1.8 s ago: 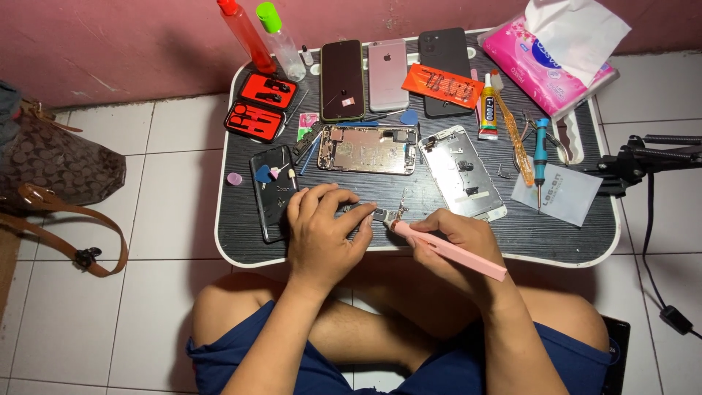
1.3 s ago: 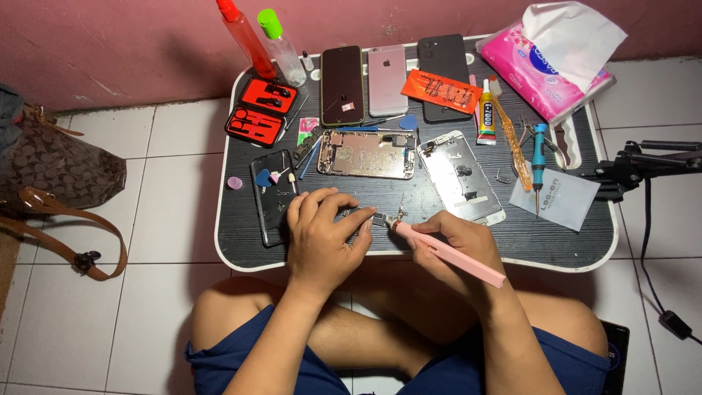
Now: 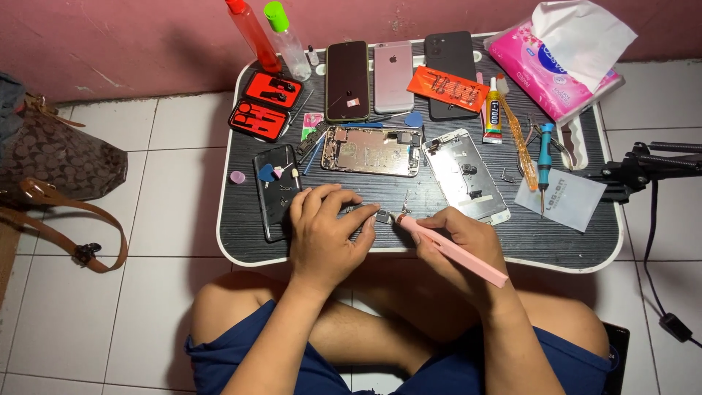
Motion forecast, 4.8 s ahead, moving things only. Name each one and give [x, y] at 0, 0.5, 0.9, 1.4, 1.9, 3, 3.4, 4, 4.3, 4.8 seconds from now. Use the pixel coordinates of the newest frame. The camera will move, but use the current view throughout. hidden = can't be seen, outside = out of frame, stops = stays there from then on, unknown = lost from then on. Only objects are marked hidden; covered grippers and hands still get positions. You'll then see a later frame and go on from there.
pink pen-shaped tool: [451, 249] [449, 251] [449, 251] [449, 251] [447, 251] [448, 248] [447, 249] [444, 265] stops

